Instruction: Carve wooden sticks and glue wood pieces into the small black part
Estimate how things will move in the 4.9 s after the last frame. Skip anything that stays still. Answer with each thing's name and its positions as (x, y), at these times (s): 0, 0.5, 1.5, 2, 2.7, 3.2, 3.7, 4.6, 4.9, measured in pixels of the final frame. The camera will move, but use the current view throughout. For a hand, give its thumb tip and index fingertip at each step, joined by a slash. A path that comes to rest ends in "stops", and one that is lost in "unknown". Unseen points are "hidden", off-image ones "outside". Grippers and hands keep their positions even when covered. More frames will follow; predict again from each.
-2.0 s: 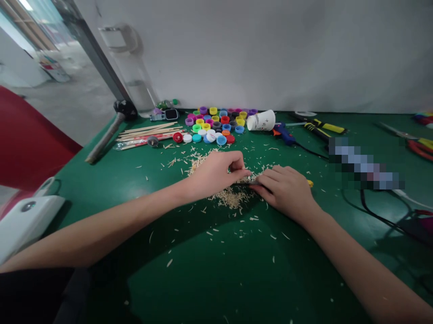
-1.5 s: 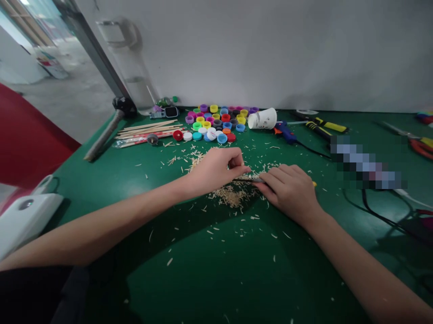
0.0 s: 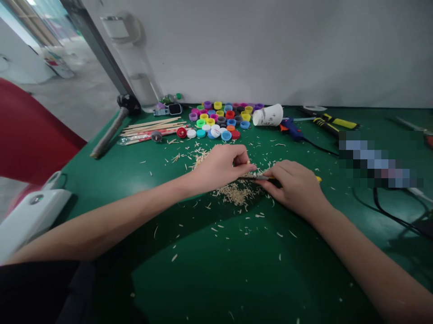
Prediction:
left hand: (254, 166)/(241, 169) (254, 166)/(243, 169) (254, 166)/(246, 171) (252, 165)/(244, 169) (253, 165)/(247, 169) (253, 165)/(248, 170) (252, 165)/(251, 170) stops

